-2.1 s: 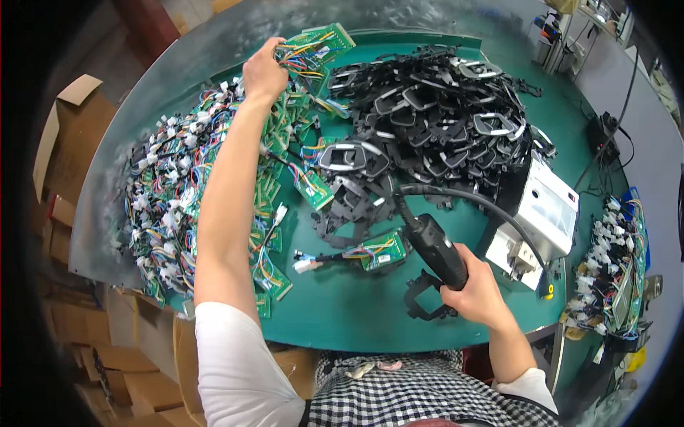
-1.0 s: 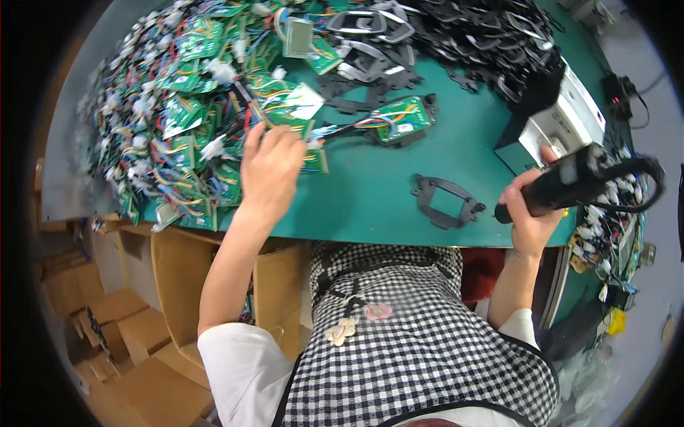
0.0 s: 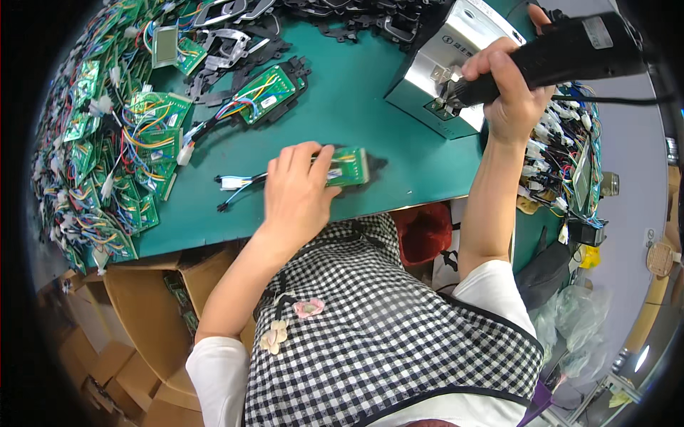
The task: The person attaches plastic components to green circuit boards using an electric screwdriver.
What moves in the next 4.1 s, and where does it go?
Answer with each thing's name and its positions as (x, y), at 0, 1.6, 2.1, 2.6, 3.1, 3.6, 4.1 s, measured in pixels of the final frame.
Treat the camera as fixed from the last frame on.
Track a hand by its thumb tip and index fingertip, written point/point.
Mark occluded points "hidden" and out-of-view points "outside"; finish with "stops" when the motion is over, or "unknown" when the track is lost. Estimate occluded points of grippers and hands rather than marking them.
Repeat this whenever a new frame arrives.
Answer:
black electric screwdriver: (545, 62) (490, 109) (551, 103) (493, 118) (578, 113) (470, 93) (363, 47)
green circuit board with wires: (342, 168) (362, 162) (359, 156) (361, 157) (356, 156) (358, 157) (350, 165)
black plastic bracket: (347, 171) (363, 167) (361, 161) (361, 161) (358, 160) (358, 164) (355, 175)
left hand: (327, 189)/(329, 148) (342, 189)/(349, 147) (335, 182)/(335, 138) (337, 183)/(340, 143) (333, 179)/(329, 140) (340, 185)/(334, 158) (341, 188)/(336, 162)
right hand: (492, 52)/(521, 6) (395, 123)/(437, 61) (504, 82)/(534, 53) (409, 136)/(447, 78) (542, 72)/(577, 71) (403, 80)/(465, 35) (294, 109)/(314, 66)

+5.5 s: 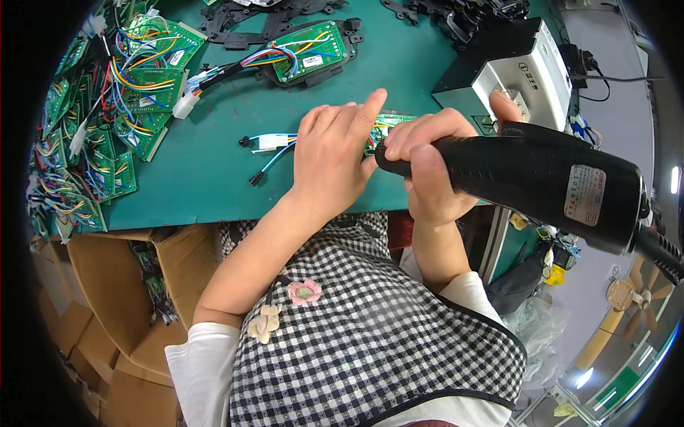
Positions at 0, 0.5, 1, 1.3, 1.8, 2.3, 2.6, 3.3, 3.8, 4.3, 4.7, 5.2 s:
black electric screwdriver: (513, 176) (514, 146) (490, 127) (457, 135) (541, 147) (511, 128) (535, 165) (531, 189) (523, 154) (594, 167) (589, 114) (523, 119)
green circuit board with wires: (391, 128) (380, 130) (356, 98) (340, 77) (310, 42) (328, 56) stops
black plastic bracket: hidden hidden hidden hidden (314, 52) (330, 64) stops
green circuit board with wires: hidden hidden hidden hidden hidden hidden hidden hidden hidden hidden (328, 148) (344, 150)
black plastic bracket: hidden hidden hidden hidden hidden hidden outside (351, 151) (343, 150) (343, 150) (343, 150) (349, 149)
left hand: (367, 153)/(385, 92) (369, 147)/(384, 90) (372, 144)/(377, 85) (381, 134)/(385, 96) (290, 77)/(287, 32) outside outside (362, 139)/(364, 122) (154, 121)/(157, 70) unknown
right hand: (400, 147)/(483, 87) (404, 137)/(454, 78) (349, 153)/(394, 46) (346, 186)/(331, 103) (501, 138)/(536, 76) (477, 121)/(499, 80) (511, 159)/(537, 112) (499, 170)/(540, 133) (473, 157)/(511, 107) (564, 127)/(607, 124) (567, 88)/(599, 79) (451, 95)/(522, 61)

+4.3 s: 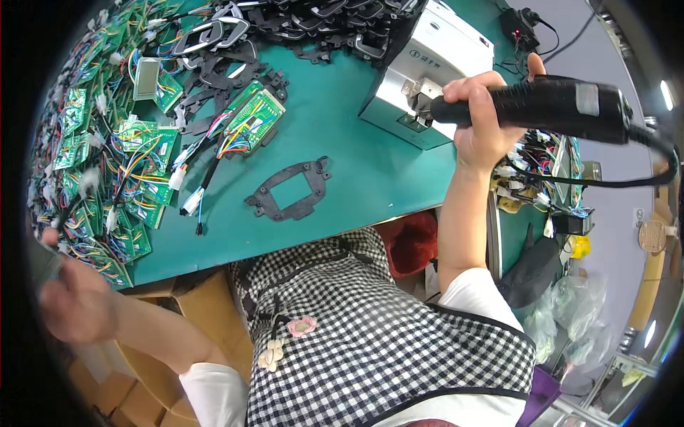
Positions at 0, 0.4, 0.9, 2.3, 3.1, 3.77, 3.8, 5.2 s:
black electric screwdriver: (532, 108) (505, 59) (413, 100) (438, 127) (423, 114) (455, 124) (433, 123) (491, 133)
green circuit board with wires: hidden (280, 192) (297, 188) (301, 178) (300, 177) (308, 182) (309, 183) (306, 173)
black plastic bracket: (290, 190) (290, 190) (299, 188) (304, 181) (303, 182) (312, 185) (313, 185) (311, 176)
right hand: (473, 86)/(529, 57) (463, 47)/(502, 19) (334, 114)/(404, 49) (369, 134)/(429, 71) (333, 152)/(370, 76) (397, 113)/(460, 56) (369, 121)/(439, 54) (452, 121)/(509, 77)

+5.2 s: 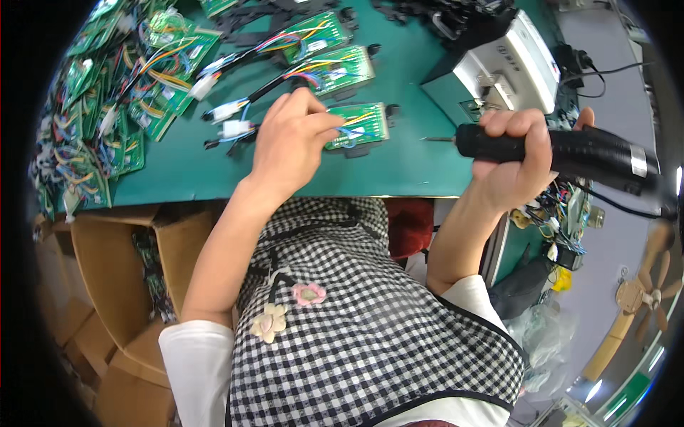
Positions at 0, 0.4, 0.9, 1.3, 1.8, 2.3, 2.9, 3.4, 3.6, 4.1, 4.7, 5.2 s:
black electric screwdriver: (558, 152) (483, 126) (470, 77) (517, 149) (501, 125) (506, 128) (553, 173) (587, 144) (582, 121) (538, 144) (530, 155) (526, 132)
green circuit board with wires: (356, 126) (353, 125) (345, 126) (356, 122) (349, 55) stops
black plastic bracket: (358, 131) (352, 138) (355, 134) (357, 129) (349, 65) stops
green circuit board with wires: hidden hidden hidden hidden hidden hidden (179, 39) hidden (282, 149) (317, 151) (319, 152) (342, 129)
black plastic bracket: hidden hidden hidden hidden hidden (369, 18) (337, 128) (337, 128) (337, 128) (337, 128) (337, 128) (348, 127)
left hand: (328, 135)/(334, 122) (340, 138)/(348, 129) (339, 141)/(346, 134) (333, 133)/(340, 127) (288, 2)/outside (293, 40)/(349, 10) (207, 59)/(168, 58) unknown
right hand: (538, 128)/(581, 111) (394, 109)/(477, 61) (355, 106)/(388, 47) (478, 140)/(528, 81) (459, 113)/(491, 80) (482, 116)/(508, 88) (537, 159)/(563, 128) (554, 108)/(592, 98) (541, 99)/(578, 62) (519, 130)/(536, 94) (516, 144)/(532, 101) (508, 111)/(527, 79)

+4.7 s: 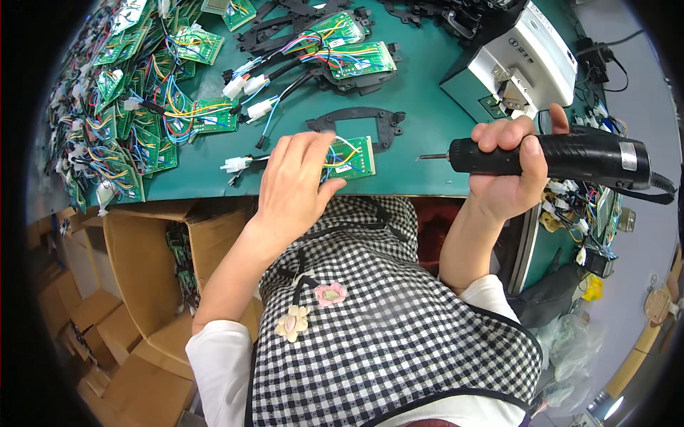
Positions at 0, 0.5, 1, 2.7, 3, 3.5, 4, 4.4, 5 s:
black electric screwdriver: (550, 158) (543, 133) (547, 141) (531, 114) (489, 76) (554, 116) (584, 147) (537, 130) (515, 85)
green circuit board with wires: (346, 158) (367, 135) (366, 138) (376, 153) (371, 148) (375, 147) (387, 132) (391, 138) (386, 132)
black plastic bracket: (357, 129) (371, 134) (373, 137) (378, 153) (372, 151) (377, 150) (389, 136) (393, 142) (387, 137)
left hand: (333, 182)/(332, 138) (352, 159)/(358, 123) (345, 165)/(354, 116) (357, 174)/(369, 133) (349, 170)/(357, 129) (353, 171)/(360, 132) (366, 151)/(372, 114) (371, 162)/(378, 123) (367, 151)/(372, 117)
right hand: (534, 146)/(551, 102) (522, 112)/(543, 78) (538, 127)/(560, 90) (414, 124)/(466, 62) (389, 105)/(422, 45) (441, 112)/(454, 98) (550, 124)/(602, 110) (462, 120)/(523, 80) (430, 102)/(467, 61)

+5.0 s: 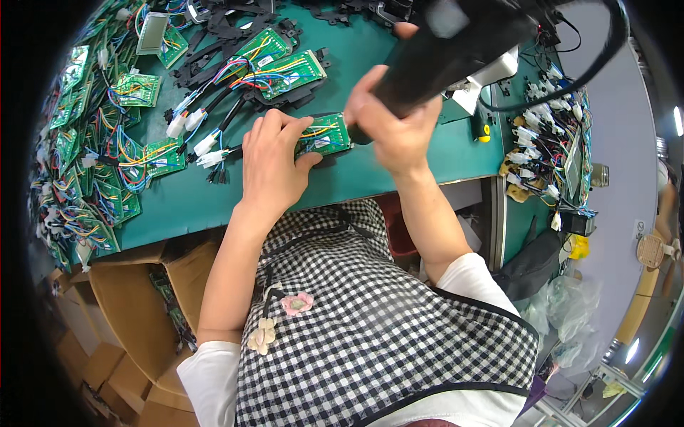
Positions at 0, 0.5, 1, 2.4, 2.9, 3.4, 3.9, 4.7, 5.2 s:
black electric screwdriver: (438, 59) (477, 92) (498, 132) (471, 95) (571, 97) (468, 87) (366, 18) (234, 76) (507, 88)
green circuit board with wires: (324, 135) (326, 138) (325, 135) (327, 143) (334, 140) (340, 145) (343, 150) (334, 155) (342, 133)
black plastic bracket: (325, 140) (328, 142) (328, 137) (329, 147) (337, 144) (341, 152) (344, 157) (336, 162) (344, 139)
left hand: (309, 158)/(307, 123) (311, 163)/(309, 127) (351, 174)/(351, 163) (316, 175)/(306, 144) (316, 164)/(314, 134) (325, 171)/(327, 144) (334, 176)/(335, 149) (323, 170)/(321, 148) (322, 160)/(320, 119)
right hand: (350, 97)/(383, 46) (399, 101)/(456, 41) (485, 134)/(519, 70) (382, 117)/(430, 51) (531, 64)/(559, 54) (397, 77)/(468, 33) (293, 82)/(308, 44) (268, 152)/(232, 99) (416, 66)/(423, 62)

